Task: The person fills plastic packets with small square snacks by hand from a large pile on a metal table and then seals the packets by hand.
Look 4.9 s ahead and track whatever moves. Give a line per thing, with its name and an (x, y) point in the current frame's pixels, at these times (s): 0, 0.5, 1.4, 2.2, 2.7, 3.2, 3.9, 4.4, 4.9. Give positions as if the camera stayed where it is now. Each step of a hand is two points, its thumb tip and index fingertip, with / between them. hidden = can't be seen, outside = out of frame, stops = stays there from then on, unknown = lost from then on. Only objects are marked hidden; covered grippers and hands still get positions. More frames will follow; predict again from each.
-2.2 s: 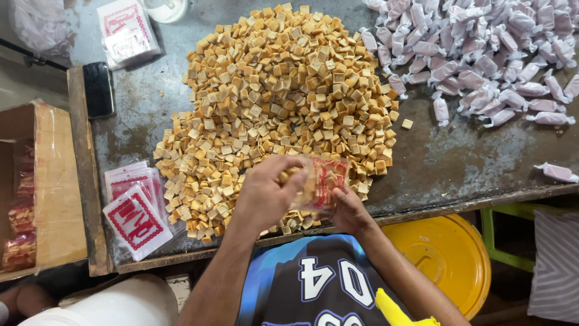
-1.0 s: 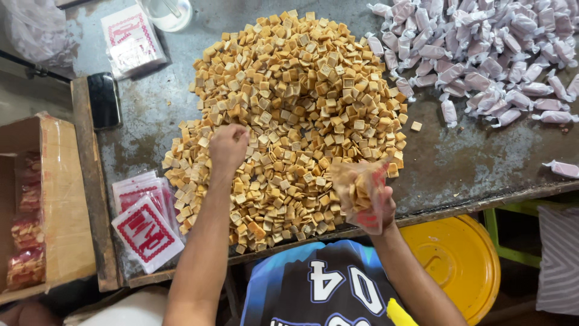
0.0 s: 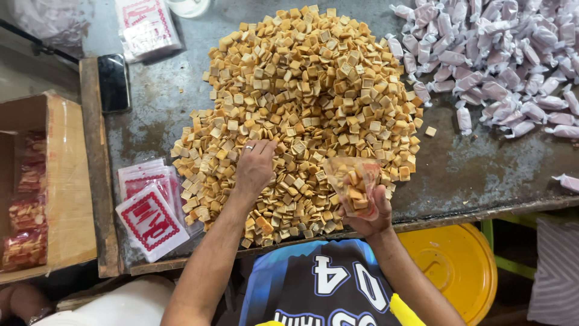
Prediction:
clear plastic packet with red print: (355, 187) (375, 192) (373, 204) (381, 194) (391, 188) (382, 195) (375, 203) (380, 201) (378, 193)
left hand: (271, 150)/(275, 143) (251, 146)/(251, 140) (278, 144)/(274, 143) (281, 166)/(282, 165) (286, 186)/(286, 182) (285, 169)/(282, 166) (261, 161)/(267, 159) (269, 139)/(267, 135) (265, 156)/(266, 157)
right hand: (382, 190)/(353, 178) (400, 193)/(376, 180) (396, 209)/(373, 193) (406, 201)/(389, 190) (418, 196)/(402, 187) (408, 201)/(385, 189) (401, 211)/(378, 198) (407, 206)/(381, 193) (406, 197)/(379, 185)

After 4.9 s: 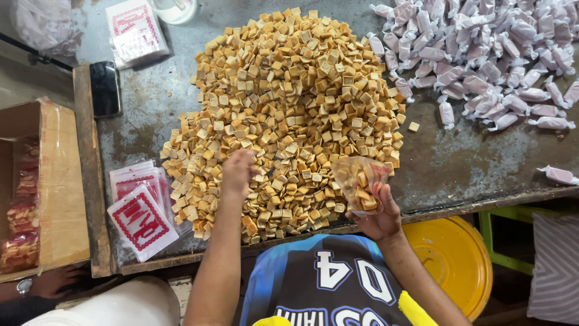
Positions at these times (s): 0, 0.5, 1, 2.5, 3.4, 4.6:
clear plastic packet with red print: (361, 185) (357, 187) (363, 195) (347, 181) (312, 190) (372, 183)
left hand: (251, 151)/(252, 152) (279, 161)/(277, 155) (293, 143)/(287, 143) (279, 172)/(284, 172) (295, 203)/(312, 194) (278, 135)/(273, 133)
right hand: (389, 187)/(362, 177) (383, 189)/(357, 177) (386, 202)/(362, 187) (371, 185)/(348, 179) (320, 190)/(303, 179) (405, 186)/(377, 170)

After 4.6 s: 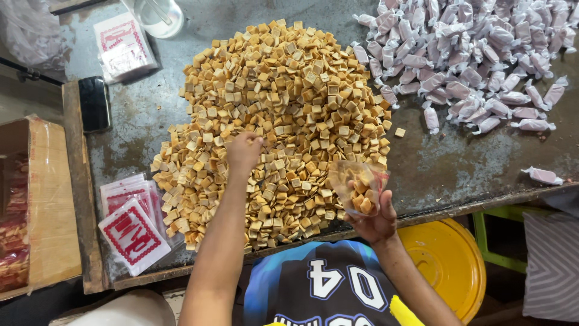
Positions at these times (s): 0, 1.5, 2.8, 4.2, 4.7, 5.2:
clear plastic packet with red print: (358, 189) (365, 195) (309, 190) (329, 171) (253, 185) (196, 202)
left hand: (267, 144)/(262, 142) (272, 127)/(267, 124) (290, 174)/(291, 166) (336, 173)/(324, 158) (230, 173)/(235, 181) (170, 198)/(184, 209)
right hand: (390, 192)/(362, 176) (396, 201)/(367, 184) (329, 184)/(308, 175) (327, 165)/(328, 164) (276, 163)/(267, 173) (219, 186)/(221, 179)

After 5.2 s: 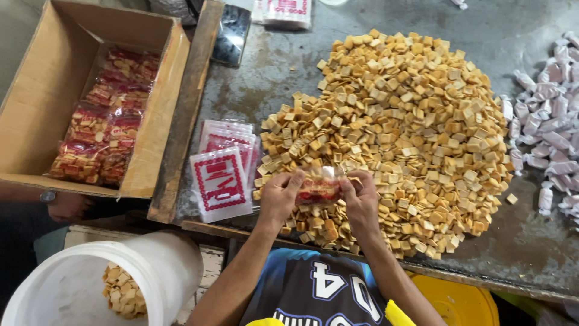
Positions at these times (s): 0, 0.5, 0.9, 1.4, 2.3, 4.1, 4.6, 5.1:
clear plastic packet with red print: (319, 186) (309, 205) (313, 204) (90, 113) hidden hidden hidden hidden
clear plastic packet with red print: (221, 184) (221, 184) (221, 184) (221, 184) (224, 180) (221, 176) (227, 183) (388, 184)
left hand: (306, 173)/(306, 187) (291, 192)/(282, 193) (316, 202)/(302, 208) (77, 93)/(73, 112) (210, 165)/(194, 148) (214, 188)/(202, 188) (206, 197)/(203, 197) (383, 191)/(383, 199)
right hand: (346, 180)/(348, 174) (329, 212)/(330, 205) (328, 205)/(327, 199) (355, 184)/(356, 185) (333, 212)/(331, 214) unknown

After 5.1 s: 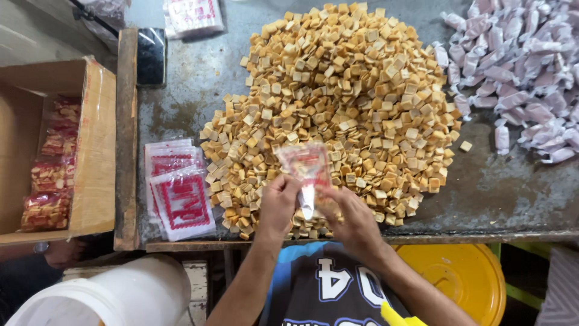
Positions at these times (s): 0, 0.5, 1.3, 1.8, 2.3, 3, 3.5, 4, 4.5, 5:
clear plastic packet with red print: (305, 170) (363, 174) (338, 177) (337, 171) (320, 172) (346, 180) (370, 189) (374, 198) (374, 200) (375, 195)
left hand: (297, 179)/(297, 187) (369, 191)/(364, 192) (334, 184)/(333, 178) (327, 190)/(329, 175) (311, 189)/(318, 180) (326, 186)/(334, 168) (287, 120)/(283, 111) (267, 124)/(269, 123) (278, 157)/(277, 158) (292, 137)/(290, 134)
right hand: (317, 218)/(323, 193) (355, 196)/(354, 194) (336, 199)/(340, 198) (326, 201)/(326, 197) (335, 202)/(333, 195) (357, 191)/(354, 189) (380, 184)/(371, 182) (385, 197)/(372, 191) (386, 201)/(378, 198) (387, 194)/(379, 193)

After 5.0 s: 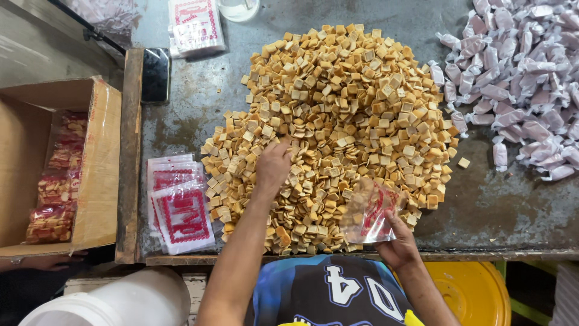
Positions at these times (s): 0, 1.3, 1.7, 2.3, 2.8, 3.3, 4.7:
clear plastic packet with red print: (374, 213) (367, 220) (370, 216) (363, 220) (363, 223) (369, 222) (366, 213)
handful of small square snacks: hidden (251, 174) (253, 170) (256, 165) (258, 161) (271, 142) (333, 204)
left hand: (292, 154)/(290, 150) (248, 158)/(256, 160) (284, 155)/(281, 162) (294, 155)/(291, 153) (254, 140)/(260, 149) (277, 139)/(277, 136) (333, 215)/(337, 208)
right hand: (386, 211)/(378, 210) (381, 222)/(372, 217) (382, 217)/(372, 210) (378, 217)/(368, 215) (377, 225)/(370, 220) (382, 223)/(374, 222) (379, 213)/(374, 220)

